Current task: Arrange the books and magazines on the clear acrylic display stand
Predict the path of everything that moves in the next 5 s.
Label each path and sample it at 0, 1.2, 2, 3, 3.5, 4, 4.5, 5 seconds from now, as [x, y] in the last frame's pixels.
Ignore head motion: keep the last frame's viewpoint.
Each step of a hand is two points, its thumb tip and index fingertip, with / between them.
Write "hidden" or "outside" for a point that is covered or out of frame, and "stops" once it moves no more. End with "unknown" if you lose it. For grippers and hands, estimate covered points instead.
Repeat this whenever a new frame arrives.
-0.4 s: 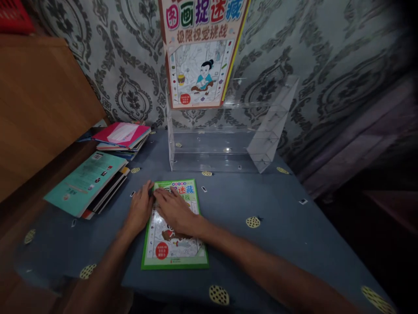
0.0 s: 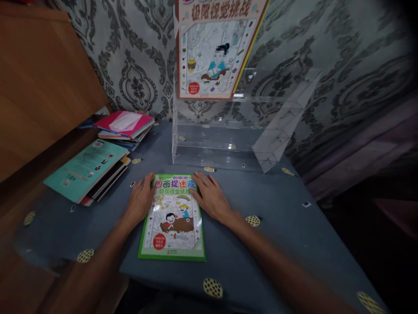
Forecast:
left hand: [154, 186]/[155, 175] [179, 259]/[205, 251] [155, 186]/[161, 177] [156, 183]/[162, 177] [156, 182]/[162, 176] [156, 192]/[158, 185] [157, 191]/[161, 183] [158, 190]/[162, 181]
right hand: [191, 189]/[190, 177] [195, 186]/[190, 178] [184, 200]/[178, 192] [196, 266]/[186, 257] [191, 220]/[184, 208] [192, 219]/[184, 207] [197, 214]/[191, 201] [195, 226]/[189, 208]

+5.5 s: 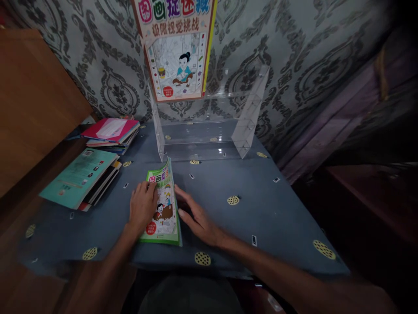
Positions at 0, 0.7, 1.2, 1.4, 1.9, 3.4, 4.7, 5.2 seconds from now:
green-covered picture puzzle book stack: [163, 204] [164, 206] [172, 202] [173, 196] [169, 188] [163, 184] [178, 44] [181, 71]
left hand: [155, 189]/[157, 185] [153, 189]/[150, 178] [154, 180]/[161, 181] [160, 178]/[175, 179] unknown
right hand: [178, 211]/[172, 188] [177, 191]/[176, 186] [181, 186]/[176, 185] [181, 189]/[171, 186] [181, 182]/[173, 176] [181, 184]/[175, 188] unknown

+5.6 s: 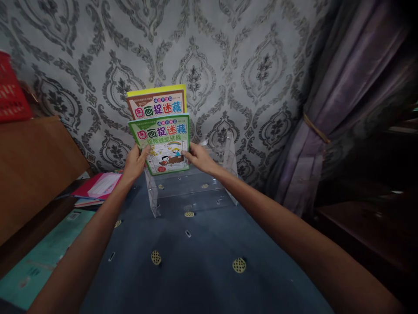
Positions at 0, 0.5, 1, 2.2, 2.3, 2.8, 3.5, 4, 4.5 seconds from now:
green-covered picture puzzle book stack: [163, 147] [165, 148] [164, 147] [164, 150] [164, 151] [163, 156] stops
Journey to the West book with teal back cover: [51, 259] [51, 259] [51, 259] [51, 259] [51, 259] [51, 259] [50, 254] [58, 275] outside
left hand: [149, 146]/[149, 150] [148, 156]/[149, 152] [146, 154]/[144, 154] [147, 158]/[143, 152] [147, 159]/[143, 154] [147, 166]/[143, 160] [84, 242]/[71, 237] [80, 271]/[91, 258] outside
right hand: [181, 151]/[179, 149] [185, 155]/[184, 154] [183, 152]/[185, 150] [183, 157]/[187, 149] [183, 158]/[187, 150] [186, 161]/[188, 152] [185, 230]/[183, 227] [185, 233]/[180, 231] [177, 257]/[171, 252]

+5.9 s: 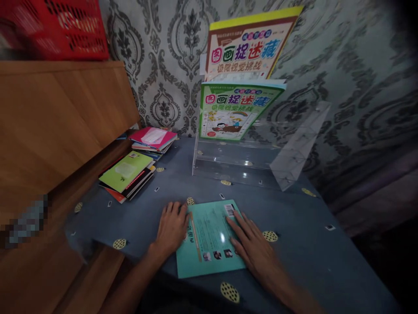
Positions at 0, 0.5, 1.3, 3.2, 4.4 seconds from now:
Journey to the West book with teal back cover: [210, 236] [196, 236] [200, 234] [178, 200] [190, 210]
left hand: [187, 214]/[187, 206] [181, 267]/[184, 259] [191, 202]/[194, 190] [161, 208]/[162, 201] [173, 194]/[173, 195]
right hand: [231, 237]/[224, 217] [164, 207]/[155, 205] [214, 257]/[221, 224] [188, 183]/[193, 160] [209, 200]/[202, 199]

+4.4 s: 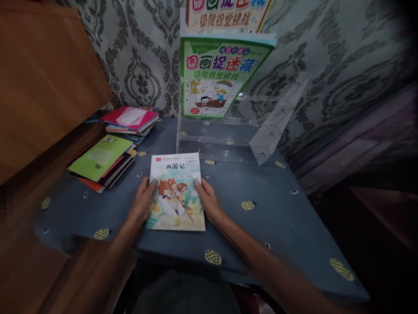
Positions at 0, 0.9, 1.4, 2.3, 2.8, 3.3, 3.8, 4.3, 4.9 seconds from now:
Journey to the West book with teal back cover: [175, 191] [177, 196] [177, 196] [177, 196] [173, 196] [174, 193] [182, 186] [184, 178] [181, 191]
left hand: [157, 177]/[158, 178] [158, 181]/[160, 170] [179, 180]/[181, 169] [185, 212]/[192, 207] [152, 186]/[150, 180] [157, 180]/[160, 177] [161, 168]/[171, 170] unknown
right hand: [193, 179]/[187, 179] [161, 180]/[162, 166] [195, 169]/[188, 162] [186, 204]/[184, 186] [191, 228]/[187, 206] [194, 210]/[193, 189] [202, 178]/[193, 175] [205, 170]/[190, 170] [200, 180]/[192, 181]

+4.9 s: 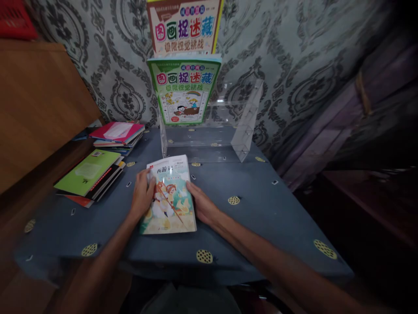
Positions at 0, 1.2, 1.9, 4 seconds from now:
Journey to the West book with teal back cover: [168, 195] [168, 201] [168, 198] [182, 104]
left hand: [154, 177]/[153, 170] [183, 177]/[190, 172] [187, 237]/[198, 233] [167, 95]/[157, 96]
right hand: [183, 181]/[177, 183] [193, 179]/[175, 180] [192, 180]/[174, 182] [206, 99]/[198, 94]

